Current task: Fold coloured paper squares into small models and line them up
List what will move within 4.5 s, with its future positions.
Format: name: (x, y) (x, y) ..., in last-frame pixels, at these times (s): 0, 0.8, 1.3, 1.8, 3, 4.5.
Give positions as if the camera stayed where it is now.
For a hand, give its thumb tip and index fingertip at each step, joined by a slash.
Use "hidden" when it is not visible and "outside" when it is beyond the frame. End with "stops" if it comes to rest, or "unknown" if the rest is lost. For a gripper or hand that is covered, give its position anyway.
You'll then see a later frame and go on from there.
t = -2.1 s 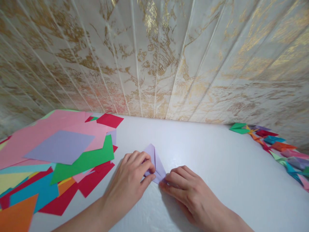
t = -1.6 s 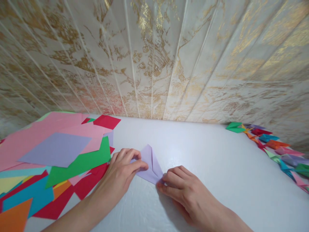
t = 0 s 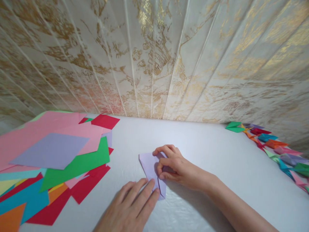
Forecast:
lavender folded origami paper: (153, 171) (154, 171) (155, 171) (168, 176) (167, 168) (168, 168)
left hand: outside/(159, 193) (153, 219)/(160, 193) (151, 229)/(161, 193) (170, 222)/(172, 185) (160, 178)/(159, 182) (157, 176)/(163, 171)
right hand: (159, 176)/(159, 178) (159, 180)/(155, 163) (168, 151)/(169, 135) (190, 189)/(174, 178) (172, 178)/(177, 182) (185, 181)/(176, 163)

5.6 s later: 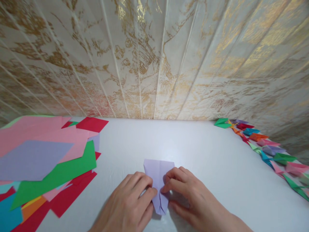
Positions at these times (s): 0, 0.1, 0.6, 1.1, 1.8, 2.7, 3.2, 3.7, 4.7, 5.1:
lavender folded origami paper: (159, 182) (159, 181) (159, 174) (159, 174) (159, 175) (160, 176) stops
left hand: (148, 198)/(158, 199) (147, 196)/(156, 198) (153, 186)/(150, 190) (152, 182)/(149, 187) (148, 181)/(151, 181) (143, 187)/(161, 189) (146, 201)/(163, 193) (147, 204)/(162, 193) (152, 212)/(160, 195) (153, 201)/(161, 193)
right hand: (176, 201)/(162, 196) (174, 201)/(162, 197) (164, 186)/(168, 192) (165, 186)/(170, 191) (174, 189)/(160, 172) (168, 174)/(167, 176) (168, 176)/(166, 175) (167, 181)/(164, 176) (179, 194)/(159, 182) (173, 194)/(164, 188)

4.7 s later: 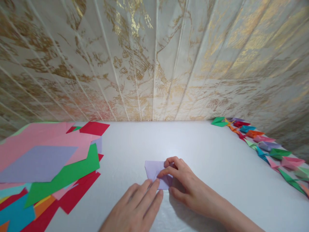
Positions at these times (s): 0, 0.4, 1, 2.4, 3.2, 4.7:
lavender folded origami paper: (159, 175) (160, 174) (158, 174) (157, 175) (160, 175) (152, 179)
left hand: (152, 206)/(160, 191) (153, 197)/(161, 189) (158, 187)/(157, 193) (148, 200)/(160, 191) (153, 203)/(161, 193) (158, 200)/(157, 195)
right hand: (178, 190)/(158, 180) (172, 190)/(163, 185) (167, 199)/(160, 188) (165, 183)/(165, 186) (186, 175)/(176, 168) (161, 189)/(159, 195)

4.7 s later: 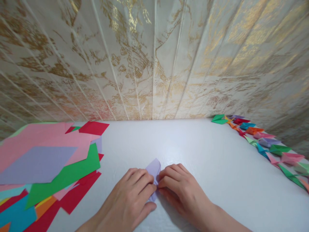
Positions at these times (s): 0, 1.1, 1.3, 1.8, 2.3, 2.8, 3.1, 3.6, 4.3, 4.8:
left hand: (160, 198)/(158, 193) (152, 192)/(152, 198) (147, 186)/(150, 194) (149, 184)/(150, 191) (146, 185)/(148, 191) (147, 184)/(147, 188) (146, 184)/(148, 186) (128, 199)/(151, 186) (149, 209)/(155, 195) (147, 210)/(154, 195)
right hand: (162, 187)/(160, 193) (160, 192)/(160, 198) (161, 190)/(160, 195) (161, 189)/(160, 191) (159, 188)/(157, 193) (162, 195)/(156, 196) (162, 197)/(154, 200) (164, 197)/(155, 201) (167, 191)/(154, 193) (167, 191)/(158, 199)

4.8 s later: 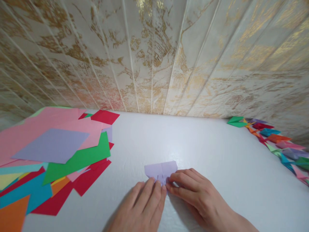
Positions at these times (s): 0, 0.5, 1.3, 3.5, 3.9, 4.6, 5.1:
lavender folded origami paper: (161, 173) (162, 174) (162, 175) (163, 175) (168, 174) (168, 175) (163, 178)
left hand: (155, 204)/(162, 190) (158, 206)/(163, 192) (143, 202)/(157, 183) (152, 196)/(165, 183) (166, 184)/(168, 186) (161, 183)/(166, 185) (154, 191)/(158, 194)
right hand: (179, 190)/(168, 196) (180, 189)/(165, 192) (174, 190)/(163, 190) (180, 175)/(173, 181) (180, 177)/(176, 179) (183, 168)/(179, 170) (171, 182)/(171, 188)

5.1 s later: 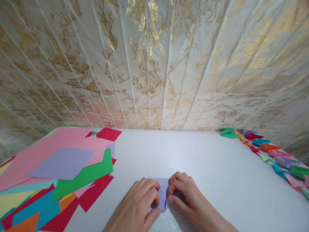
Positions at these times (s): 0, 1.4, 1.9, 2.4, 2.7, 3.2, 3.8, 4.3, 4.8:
left hand: (153, 206)/(157, 208) (158, 197)/(162, 202) (159, 205)/(164, 206) (155, 209)/(163, 205) (156, 207)/(163, 204) (162, 206)/(165, 207) (161, 214)/(166, 209) (163, 208)/(166, 210) (165, 212)/(165, 212)
right hand: (169, 195)/(169, 202) (176, 208)/(166, 203) (171, 207)/(166, 200) (169, 211)/(163, 192) (182, 212)/(167, 184) (177, 206)/(170, 211) (173, 199)/(172, 202) (182, 196)/(174, 189) (177, 204)/(168, 206)

